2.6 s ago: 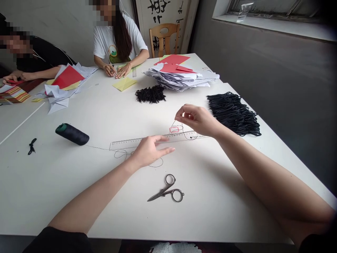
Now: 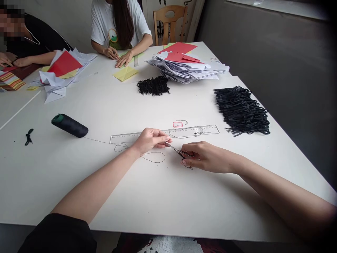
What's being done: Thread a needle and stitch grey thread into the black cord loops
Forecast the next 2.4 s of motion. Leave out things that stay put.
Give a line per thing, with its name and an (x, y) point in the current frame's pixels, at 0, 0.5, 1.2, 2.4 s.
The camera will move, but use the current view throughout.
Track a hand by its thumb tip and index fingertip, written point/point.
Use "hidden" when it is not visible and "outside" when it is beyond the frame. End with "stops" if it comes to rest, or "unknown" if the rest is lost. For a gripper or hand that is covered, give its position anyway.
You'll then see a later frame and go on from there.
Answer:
small metal scissors: (179, 151) (179, 151) (178, 187) (179, 192)
thin grey thread: (168, 137) (168, 137) (168, 134) (162, 124)
left hand: (172, 137)/(171, 140) (172, 136)/(170, 139) (171, 134)/(168, 138) (155, 117)/(156, 114)
right hand: (182, 162)/(190, 163) (183, 161)/(190, 163) (189, 187)/(185, 188) (171, 122)/(171, 125)

